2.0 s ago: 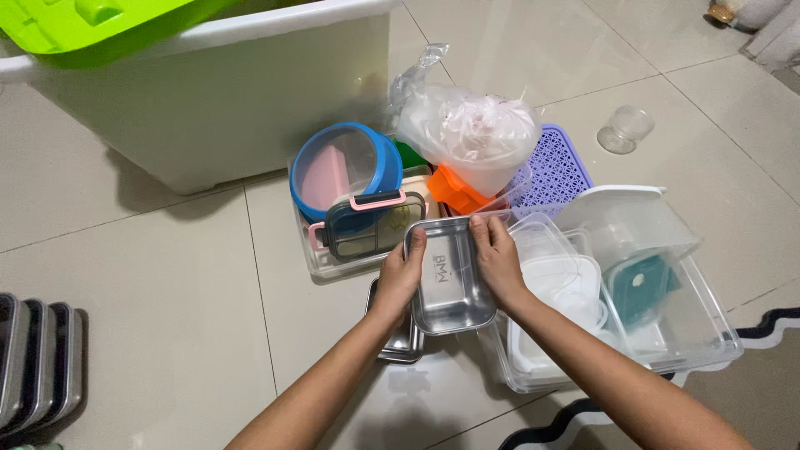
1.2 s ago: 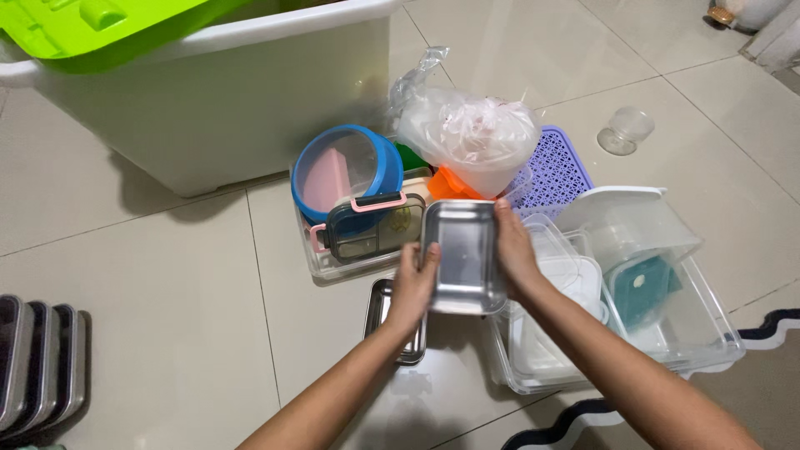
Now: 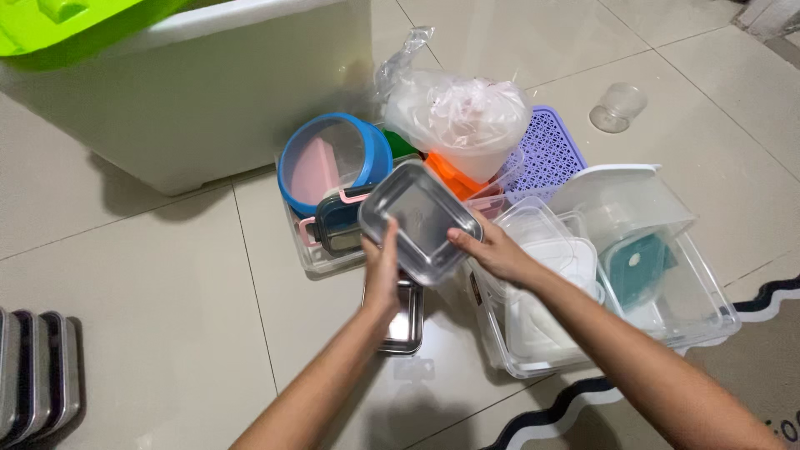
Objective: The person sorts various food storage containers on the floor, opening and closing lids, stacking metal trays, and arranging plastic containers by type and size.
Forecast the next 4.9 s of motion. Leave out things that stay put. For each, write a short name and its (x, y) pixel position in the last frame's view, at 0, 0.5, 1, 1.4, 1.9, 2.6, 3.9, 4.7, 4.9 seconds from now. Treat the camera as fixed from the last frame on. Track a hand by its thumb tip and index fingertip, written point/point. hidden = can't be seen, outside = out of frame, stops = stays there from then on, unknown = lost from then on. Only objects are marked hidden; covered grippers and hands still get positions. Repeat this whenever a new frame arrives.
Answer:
small steel container with clear lid: (419, 222) (441, 239) (395, 254) (309, 321) stops
small steel container: (395, 315) (395, 315) (395, 315) (387, 312) (387, 312) (393, 270) (452, 257) (473, 286) (474, 291)
small clear rectangular lid: hidden hidden hidden hidden hidden (517, 239) (485, 259) (474, 286) (474, 291)
left hand: (390, 219)/(376, 215) (399, 218)/(387, 232) (366, 222)/(369, 236) (310, 284)/(295, 287) (317, 295)/(297, 293) (371, 254)/(387, 258) (404, 237)/(445, 243) (447, 277)/(450, 263) (447, 280)/(448, 280)
right hand: (451, 234)/(446, 212) (498, 196)/(472, 214) (454, 229)/(438, 244) (413, 312)/(428, 307) (418, 310)/(427, 307) (432, 268)/(433, 254) (511, 216)/(508, 205) (473, 232)/(475, 229) (469, 236)/(475, 233)

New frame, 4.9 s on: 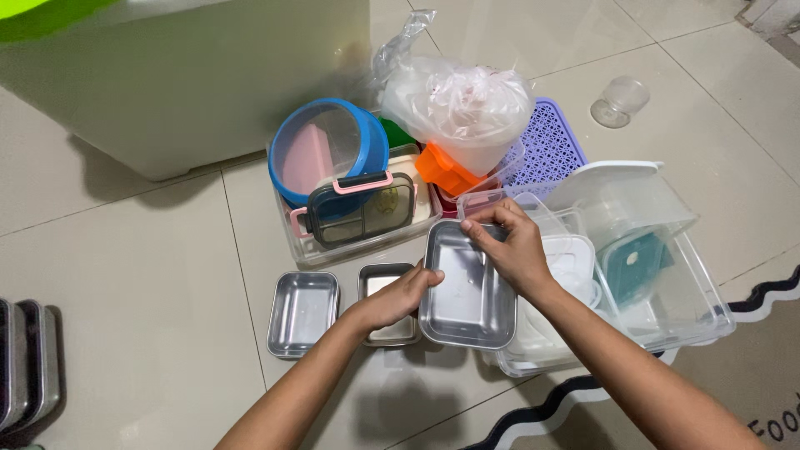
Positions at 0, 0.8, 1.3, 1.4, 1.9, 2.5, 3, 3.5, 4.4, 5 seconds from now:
small steel container: (469, 284) (455, 242) (406, 209) (405, 210) (400, 209) (344, 250) (296, 311) stops
small matte steel container: (389, 305) (389, 305) (389, 305) (389, 305) (389, 305) (389, 305) (389, 305) (383, 305) (415, 262) (425, 245)
small clear rectangular lid: (469, 284) (455, 242) (407, 209) (406, 210) (401, 208) (345, 249) (297, 311) stops
small clear rectangular lid: hidden hidden hidden hidden hidden hidden (511, 239) (513, 238) (556, 176) (429, 229)
left hand: (441, 272)/(441, 272) (415, 235)/(417, 222) (368, 219)/(356, 194) (366, 219)/(352, 193) (360, 220)/(350, 197) (320, 223)/(328, 212) (280, 301)/(281, 283) (376, 281)/(367, 259) (378, 224)/(378, 226) (367, 224)/(387, 225)
right hand: (465, 227)/(471, 225) (501, 213)/(478, 209) (442, 238)/(436, 226) (441, 238)/(431, 228) (418, 261)/(429, 222) (393, 255)/(391, 239) (341, 307)/(340, 288) (515, 199)/(528, 173) (604, 157)/(602, 146) (481, 245)/(479, 231)

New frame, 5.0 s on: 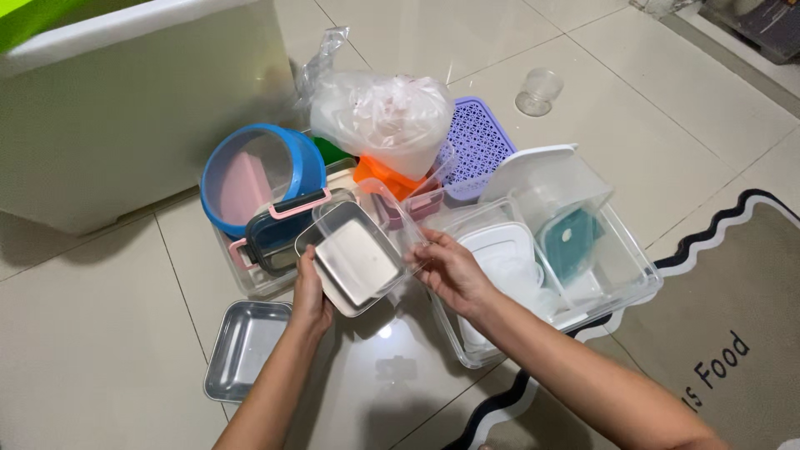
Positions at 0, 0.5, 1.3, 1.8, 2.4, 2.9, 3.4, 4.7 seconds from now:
small matte steel container: (351, 259) (367, 249) (383, 264) (377, 269) (397, 272) (388, 233) (366, 223) (344, 219)
small clear rectangular lid: (372, 240) (369, 249) (391, 262) (386, 267) (405, 270) (396, 231) (375, 221) (355, 215)
left hand: (310, 245)/(332, 243) (312, 245)/(329, 222) (374, 253)/(340, 224) (359, 242)/(343, 223) (383, 249)/(370, 227) (389, 258)/(381, 246) (372, 250)/(368, 244) (344, 241)/(351, 233)
right hand: (423, 248)/(420, 234) (415, 253)/(421, 251) (425, 239)/(430, 249) (419, 246)/(424, 246) (437, 202)/(422, 214) (429, 205)/(427, 210) (414, 242)/(406, 230) (403, 208)/(401, 186)

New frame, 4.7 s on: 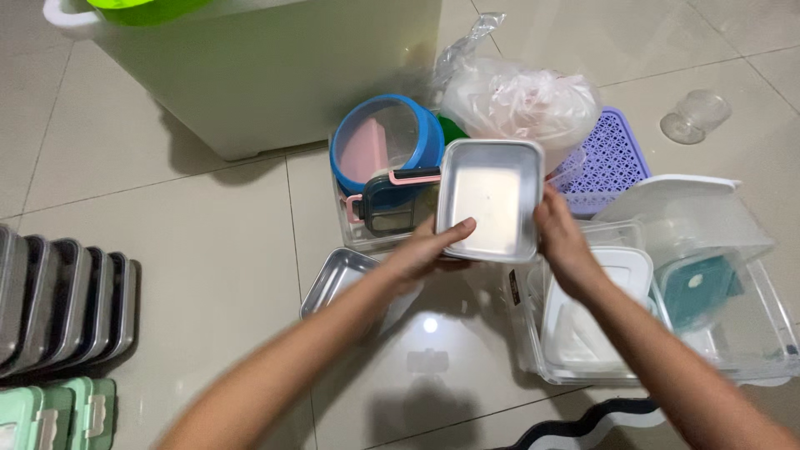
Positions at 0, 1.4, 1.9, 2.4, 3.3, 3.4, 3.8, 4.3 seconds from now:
small steel container with clear lid: hidden (351, 335) (355, 329) (355, 316) (178, 312) (176, 314) (188, 289) (188, 289)
small steel container: (354, 300) (354, 300) (354, 315) (348, 303) (165, 300) (164, 302) (167, 282) (167, 282)
small matte steel container: (489, 201) (347, 284) (346, 287) (324, 281) (135, 282) (135, 284) (126, 274) (126, 274)
small clear rectangular lid: (489, 201) (347, 284) (346, 287) (324, 281) (135, 282) (135, 284) (126, 274) (126, 274)
left hand: (472, 223)/(471, 218) (342, 245)/(347, 261) (319, 247)/(347, 268) (323, 295)/(325, 291) (141, 325)/(159, 310) (140, 331)/(156, 316) (285, 311)/(294, 313) (429, 187)/(419, 189)
right hand: (540, 207)/(536, 186) (395, 269)/(399, 287) (417, 294)/(413, 291) (374, 306)/(378, 293) (228, 294)/(226, 286) (225, 297)/(224, 286) (315, 221)/(312, 206) (568, 161)/(588, 90)

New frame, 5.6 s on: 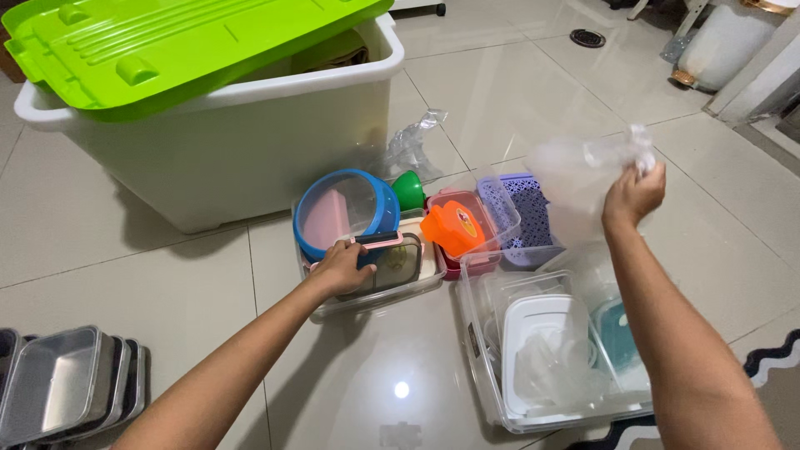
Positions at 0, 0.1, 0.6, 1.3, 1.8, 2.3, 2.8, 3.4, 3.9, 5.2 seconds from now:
knotted translucent plastic bag: (585, 185) (583, 187) (542, 202) stops
orange plastic container: (454, 228) (454, 228) (454, 228) (391, 170) (125, 338) outside outside outside stops
clear square plastic container: (478, 215) (478, 215) (478, 215) (478, 215) (478, 215) (478, 215) (478, 215) (478, 215) (500, 204) (273, 216)
left hand: (373, 270)/(361, 251) (372, 271)/(361, 252) (372, 273)/(361, 256) (323, 247)/(324, 245) (117, 358)/(130, 329) outside outside (200, 355)/(196, 339) (361, 294)/(353, 274) (232, 246)/(251, 245)
right hand: (636, 166)/(642, 164) (629, 170)/(636, 173) (493, 207)/(512, 177) (395, 209)/(395, 169) (183, 397)/(141, 348) outside outside (395, 197)/(405, 178) (518, 196)/(526, 195) (381, 207)/(406, 209)

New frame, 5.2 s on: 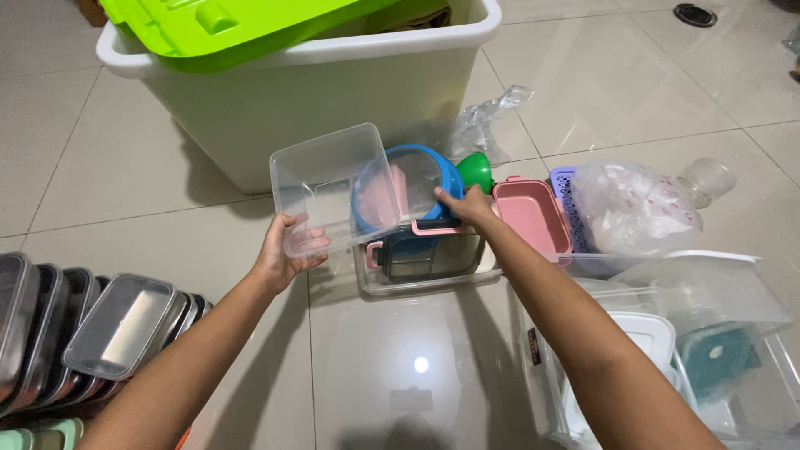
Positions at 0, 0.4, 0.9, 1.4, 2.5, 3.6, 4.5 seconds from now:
clear square plastic container: (335, 190) (361, 256) (376, 270) (412, 214) (435, 221) (418, 246) (349, 247)
clear square lid with yellow sticker: hidden hidden (510, 182) (541, 126) (436, 212) (418, 240) (356, 237)
left hand: (292, 216)/(307, 216) (312, 251)/(335, 249) (326, 259)/(346, 257) (367, 231)/(354, 225) (406, 252)/(387, 227) (351, 207)/(359, 211) (301, 216)/(322, 228)
right hand: (441, 191)/(466, 195) (474, 203)/(477, 197) (550, 152)/(549, 150) (560, 191)/(561, 196) (507, 226)/(503, 232) (483, 219)/(470, 224) (412, 187)/(381, 202)

